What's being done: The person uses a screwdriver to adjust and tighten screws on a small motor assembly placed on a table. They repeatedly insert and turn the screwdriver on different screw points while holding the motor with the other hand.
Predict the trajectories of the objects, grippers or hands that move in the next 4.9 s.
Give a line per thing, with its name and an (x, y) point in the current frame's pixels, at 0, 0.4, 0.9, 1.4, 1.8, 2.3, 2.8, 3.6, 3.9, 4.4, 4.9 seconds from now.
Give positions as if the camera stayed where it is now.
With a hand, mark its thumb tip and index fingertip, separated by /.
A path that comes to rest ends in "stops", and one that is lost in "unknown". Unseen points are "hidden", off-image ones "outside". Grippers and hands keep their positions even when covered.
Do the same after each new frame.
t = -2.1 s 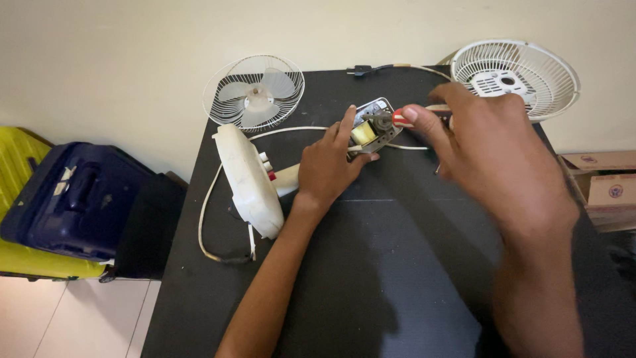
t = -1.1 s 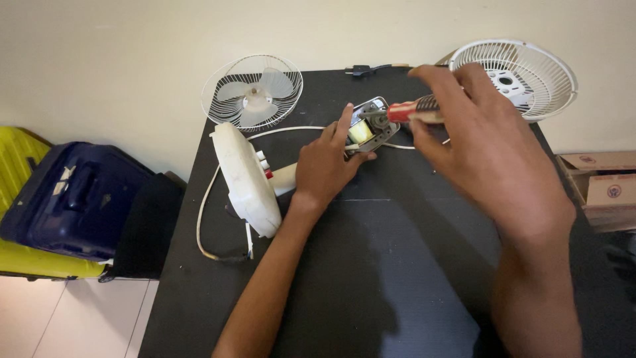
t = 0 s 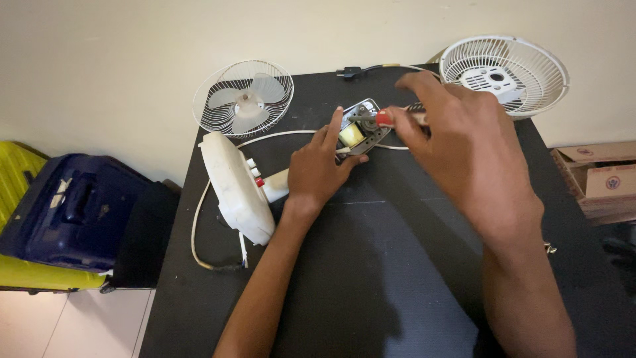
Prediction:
screwdriver with stars-and-stripes handle: (397, 117) (399, 116) (399, 114) (398, 118) (395, 116) (391, 119) (402, 113) (396, 108) (386, 104) (359, 106) (349, 114)
left hand: (368, 160)/(336, 108) (369, 160)/(339, 108) (368, 158)/(337, 105) (368, 158)/(338, 105) (368, 157)/(338, 104) (368, 157)/(339, 105) (367, 158)/(338, 105) (366, 158)/(338, 105) (364, 157)/(338, 109) (367, 155)/(338, 109) (361, 154)/(339, 131)
right hand: (399, 113)/(406, 87) (380, 129)/(409, 78) (395, 121)/(423, 92) (376, 120)/(398, 99) (389, 115)/(405, 91) (380, 113)/(410, 110) (385, 117)/(410, 93) (392, 111)/(408, 81) (354, 110)/(359, 90) (347, 135)/(354, 86) (341, 139)/(346, 106)

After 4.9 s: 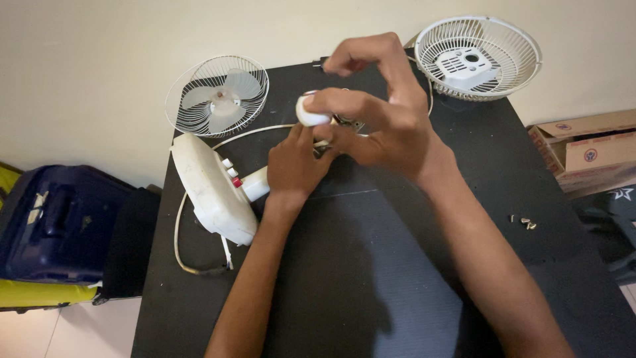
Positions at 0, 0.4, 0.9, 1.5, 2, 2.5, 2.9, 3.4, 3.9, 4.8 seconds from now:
screwdriver with stars-and-stripes handle: (315, 109) (328, 82) (322, 79) (342, 82) (331, 76) (329, 70) (335, 78) (350, 76) (344, 76) (343, 84)
left hand: (340, 148)/(317, 126) (347, 151)/(313, 100) stops
right hand: (309, 135)/(310, 102) (328, 96)/(331, 67) (323, 97)/(323, 69) (324, 93)/(352, 64) (325, 98)/(333, 62) (330, 91)/(342, 55) (336, 91)/(345, 74) (325, 86)/(355, 61) (330, 96)/(354, 57) (322, 98)/(347, 66)

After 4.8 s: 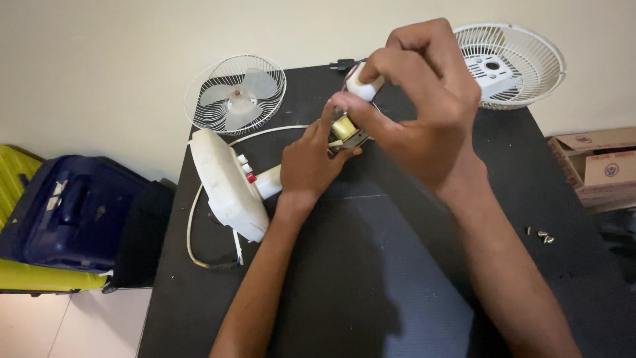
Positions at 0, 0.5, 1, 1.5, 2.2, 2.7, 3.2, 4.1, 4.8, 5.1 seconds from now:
screwdriver with stars-and-stripes handle: (362, 84) (349, 71) (348, 76) (359, 70) (357, 71) (359, 73) (367, 72) (353, 66) (359, 75) (362, 79)
right hand: (340, 97)/(367, 65) (363, 81)/(365, 51) (359, 86)/(358, 60) (351, 79)/(363, 52) (355, 79)/(367, 47) (348, 82)/(369, 65) (353, 78)/(382, 71) (346, 85)/(357, 52) (352, 84)/(368, 71) (350, 92)/(367, 64)

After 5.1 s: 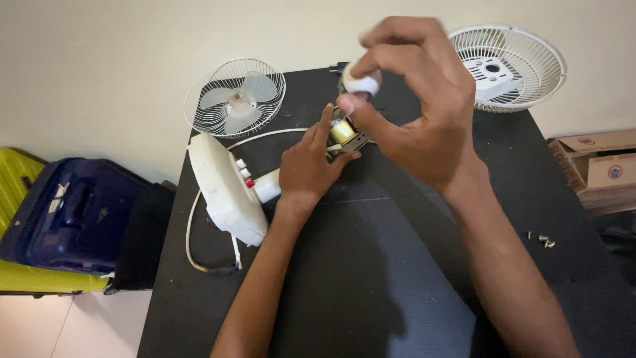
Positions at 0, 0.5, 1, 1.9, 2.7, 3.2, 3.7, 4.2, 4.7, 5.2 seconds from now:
screwdriver with stars-and-stripes handle: (359, 85) (356, 99) (340, 88) (370, 73) (361, 114) (358, 116) (356, 115) (351, 118) stops
right hand: (348, 98)/(364, 70) (338, 119)/(348, 97) (347, 98)/(347, 77) (371, 62)/(393, 31) (344, 117)/(365, 110) (342, 118)/(364, 112) (343, 119)/(362, 111) (343, 118)/(357, 109) (342, 114)/(351, 106) (343, 117)/(349, 106)

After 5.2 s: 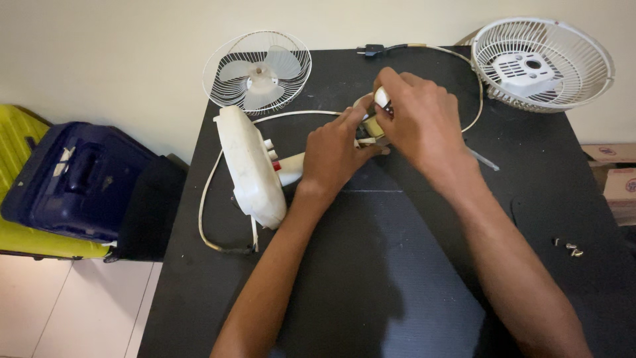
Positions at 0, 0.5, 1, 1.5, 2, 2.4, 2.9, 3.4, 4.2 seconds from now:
screwdriver with stars-and-stripes handle: (386, 101) (398, 97) (447, 75) (479, 108) (507, 152) (449, 118) (467, 90) (455, 102) (442, 106)
right hand: (378, 103)/(387, 92) (383, 103)/(391, 86) (410, 83)/(423, 67) (459, 135)/(466, 109) (435, 160)/(424, 125) (433, 140)/(442, 124) (414, 114)/(441, 82) (399, 129)/(428, 93) (395, 136)/(417, 98)

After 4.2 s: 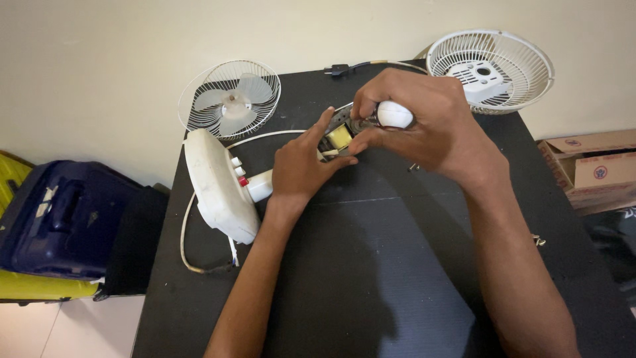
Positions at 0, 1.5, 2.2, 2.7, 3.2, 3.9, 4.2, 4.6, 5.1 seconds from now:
screwdriver with stars-and-stripes handle: (388, 116) (379, 101) (388, 91) (383, 118) (389, 94) (378, 105) (371, 98) (383, 99) (364, 90)
right hand: (351, 147)/(364, 112) (351, 102)/(375, 89) (365, 80)/(373, 87) (348, 113)/(360, 124) (360, 97)/(393, 77) (378, 127)/(367, 89) (385, 98)/(363, 88) (356, 119)/(390, 80) (375, 113)/(352, 69)

